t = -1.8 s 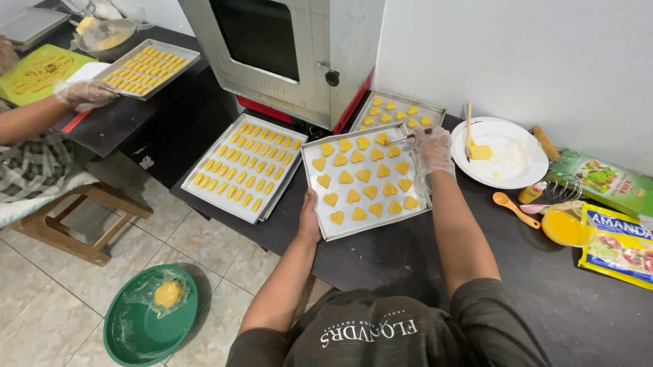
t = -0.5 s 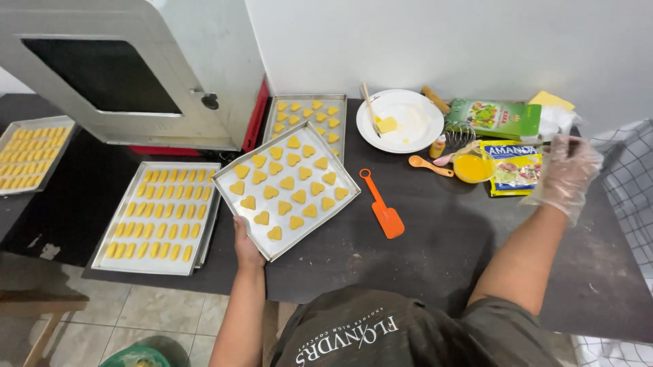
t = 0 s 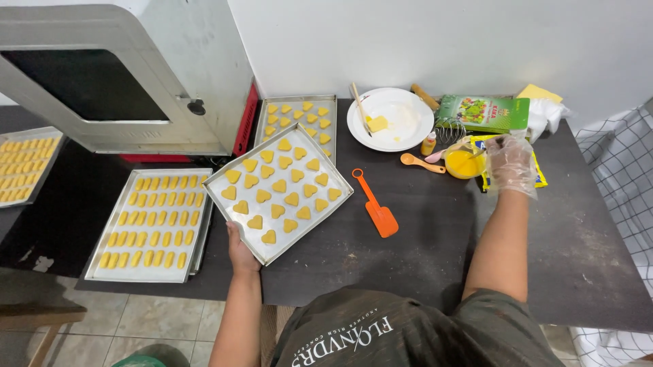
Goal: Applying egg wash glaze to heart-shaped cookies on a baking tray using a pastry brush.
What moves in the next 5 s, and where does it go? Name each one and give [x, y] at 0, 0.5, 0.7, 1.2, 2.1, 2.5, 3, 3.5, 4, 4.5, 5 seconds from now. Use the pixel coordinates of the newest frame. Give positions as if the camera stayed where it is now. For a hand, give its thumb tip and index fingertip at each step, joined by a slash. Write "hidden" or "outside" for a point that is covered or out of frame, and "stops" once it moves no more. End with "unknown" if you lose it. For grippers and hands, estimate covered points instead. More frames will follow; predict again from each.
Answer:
small pastry brush: [482, 152] [477, 152] [479, 148] [482, 141] [407, 131] [267, 173] [250, 166] [252, 157] [248, 161] [262, 152] [266, 153]
right hand: [490, 139]/[497, 146] [486, 139]/[487, 143] [490, 135]/[491, 140] [497, 132]/[506, 134] [428, 129]/[425, 130] [277, 167]/[278, 165] [255, 158]/[254, 157] [262, 149]/[260, 149] [254, 153]/[253, 155] [270, 145]/[269, 146] [274, 145]/[273, 143]

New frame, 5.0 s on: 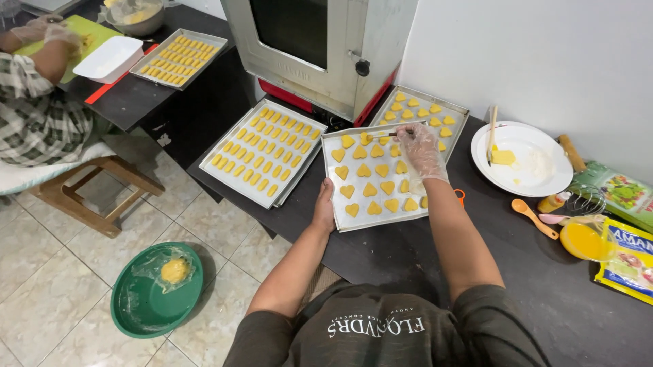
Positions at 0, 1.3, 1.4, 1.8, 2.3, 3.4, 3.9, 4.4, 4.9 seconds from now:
small pastry brush: [385, 136] [385, 133] [399, 131] [402, 137] [402, 138] outside outside [615, 242] [629, 240]
right hand: [397, 132]/[395, 130] [398, 130]/[396, 129] [407, 130]/[404, 129] [414, 134]/[411, 134] [415, 135]/[412, 134] outside outside [639, 236]/[635, 242] [650, 242]/[642, 239]

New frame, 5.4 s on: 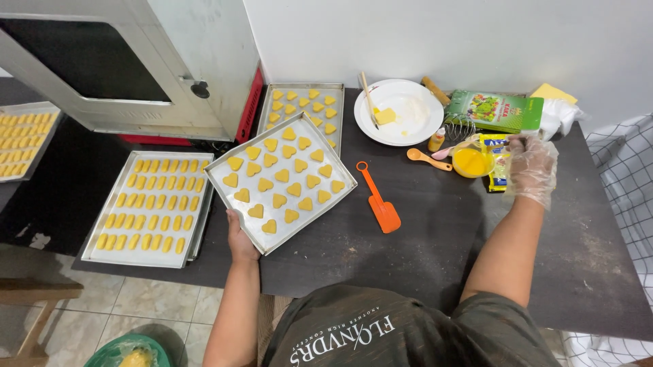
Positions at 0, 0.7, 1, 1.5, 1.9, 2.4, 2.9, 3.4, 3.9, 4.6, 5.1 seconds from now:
small pastry brush: [500, 145] [491, 139] [489, 138] [279, 159] [248, 171] [245, 177] [244, 179] [251, 180] [247, 174] [248, 188] [242, 181]
right hand: [516, 139]/[512, 140] [515, 131]/[512, 139] [511, 128]/[508, 134] [291, 158]/[298, 154] [256, 166]/[263, 164] [253, 177]/[257, 175] [250, 179]/[255, 178] [257, 179]/[262, 179] [256, 174]/[260, 173] [251, 188]/[257, 187] [248, 183]/[252, 181]

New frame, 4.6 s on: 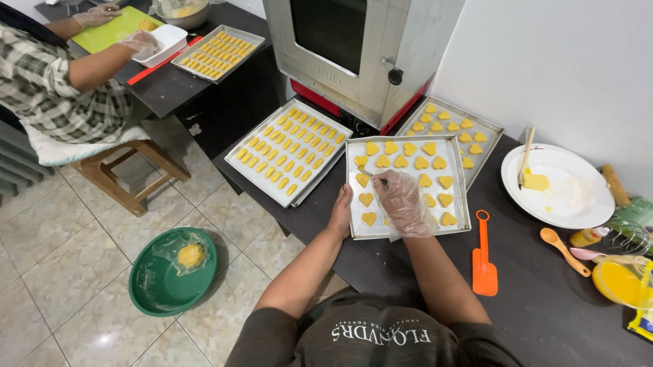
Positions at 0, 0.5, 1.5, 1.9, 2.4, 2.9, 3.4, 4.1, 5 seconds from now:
small pastry brush: [372, 175] [370, 167] outside outside [648, 282] outside outside outside [412, 162]
right hand: [375, 177]/[380, 179] [374, 171]/[379, 172] outside outside outside outside outside outside [430, 161]/[429, 159]

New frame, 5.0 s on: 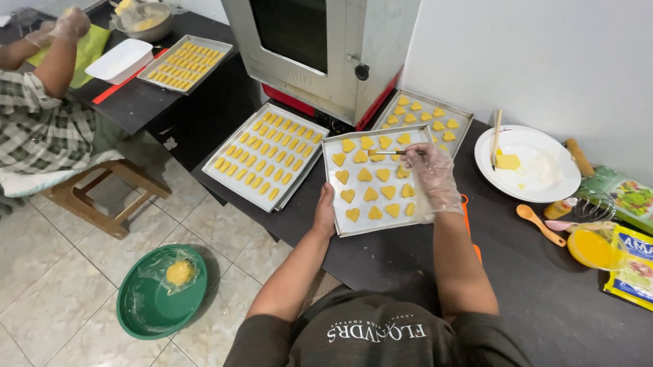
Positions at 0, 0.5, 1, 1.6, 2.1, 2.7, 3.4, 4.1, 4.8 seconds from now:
small pastry brush: [390, 153] [377, 155] [377, 158] [381, 152] [378, 153] [380, 158] [614, 176] [626, 243] [623, 238]
right hand: [407, 151]/[406, 149] [389, 152]/[388, 153] [388, 155]/[387, 155] [395, 150]/[393, 150] [389, 153]/[390, 153] [392, 154]/[392, 155] [651, 182]/[640, 182] [646, 236]/[648, 244] [637, 234]/[628, 237]

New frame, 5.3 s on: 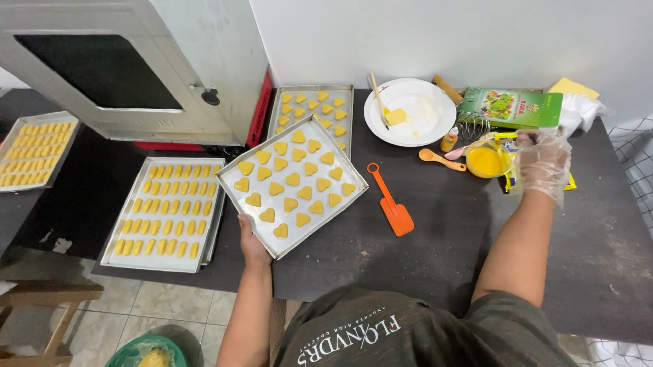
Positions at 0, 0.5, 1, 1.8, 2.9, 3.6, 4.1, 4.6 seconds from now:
small pastry brush: [510, 139] [502, 140] [506, 136] [300, 145] [297, 159] [294, 157] [301, 156] [293, 160]
right hand: [523, 134]/[524, 137] [516, 130]/[530, 141] [526, 125]/[533, 134] [315, 139]/[314, 137] [307, 153]/[306, 152] [305, 152]/[303, 151] [308, 153]/[310, 152] [301, 157]/[300, 155]

